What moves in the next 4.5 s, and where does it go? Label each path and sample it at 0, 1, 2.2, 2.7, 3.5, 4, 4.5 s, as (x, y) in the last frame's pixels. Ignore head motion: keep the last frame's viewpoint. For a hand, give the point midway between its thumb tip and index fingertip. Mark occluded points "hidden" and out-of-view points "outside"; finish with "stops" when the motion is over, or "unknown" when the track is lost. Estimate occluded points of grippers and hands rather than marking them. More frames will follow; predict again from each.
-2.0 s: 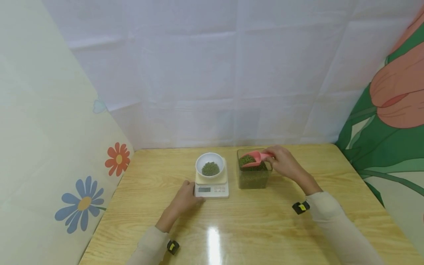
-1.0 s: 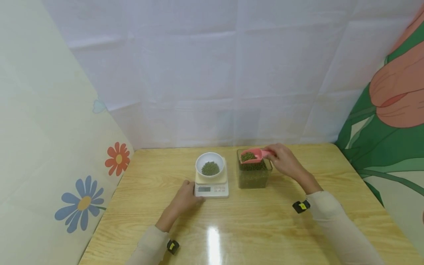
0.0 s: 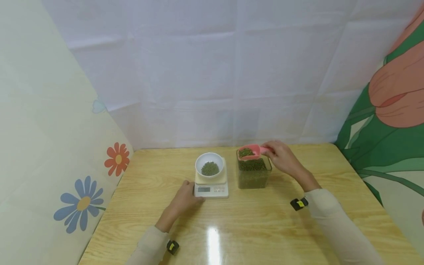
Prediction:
pink plastic scoop: (253, 152) (245, 150) (234, 151) (231, 152) (226, 153) stops
right hand: (264, 151) (256, 150) (245, 149) (241, 152) (234, 152) stops

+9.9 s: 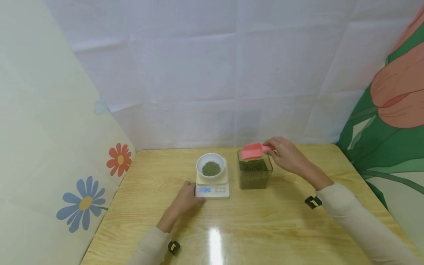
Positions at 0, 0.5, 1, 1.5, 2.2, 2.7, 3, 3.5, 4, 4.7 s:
pink plastic scoop: (255, 151) (261, 151) (263, 153) (262, 154) (260, 157) (259, 159) (257, 160) stops
right hand: (266, 149) (272, 150) (273, 151) (271, 152) (268, 156) (266, 158) (265, 158) stops

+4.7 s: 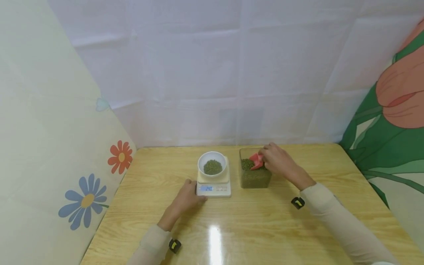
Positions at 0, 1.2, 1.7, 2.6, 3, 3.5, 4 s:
right hand: (265, 158) (262, 158) (259, 159) stops

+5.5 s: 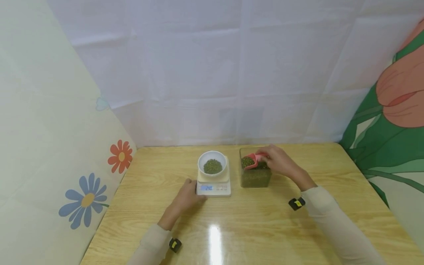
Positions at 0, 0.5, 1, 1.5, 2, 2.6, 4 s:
pink plastic scoop: (252, 160) (253, 160) (254, 159) (255, 158) (256, 157) (257, 156) (258, 152)
right hand: (260, 159) (260, 157) (263, 156) (265, 156) (266, 155) (268, 154) (269, 149)

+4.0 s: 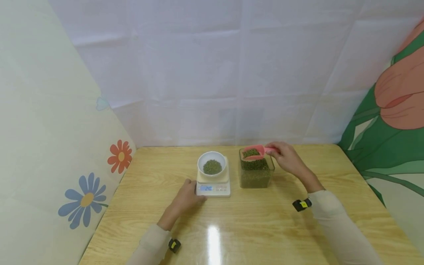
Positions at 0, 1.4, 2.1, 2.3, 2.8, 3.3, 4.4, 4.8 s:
pink plastic scoop: (257, 152) (243, 147) (239, 147) (237, 147) (235, 148) (232, 149) (229, 153) (227, 154)
right hand: (269, 150) (254, 146) (249, 147) (248, 146) (245, 147) (242, 148) (238, 152) (236, 153)

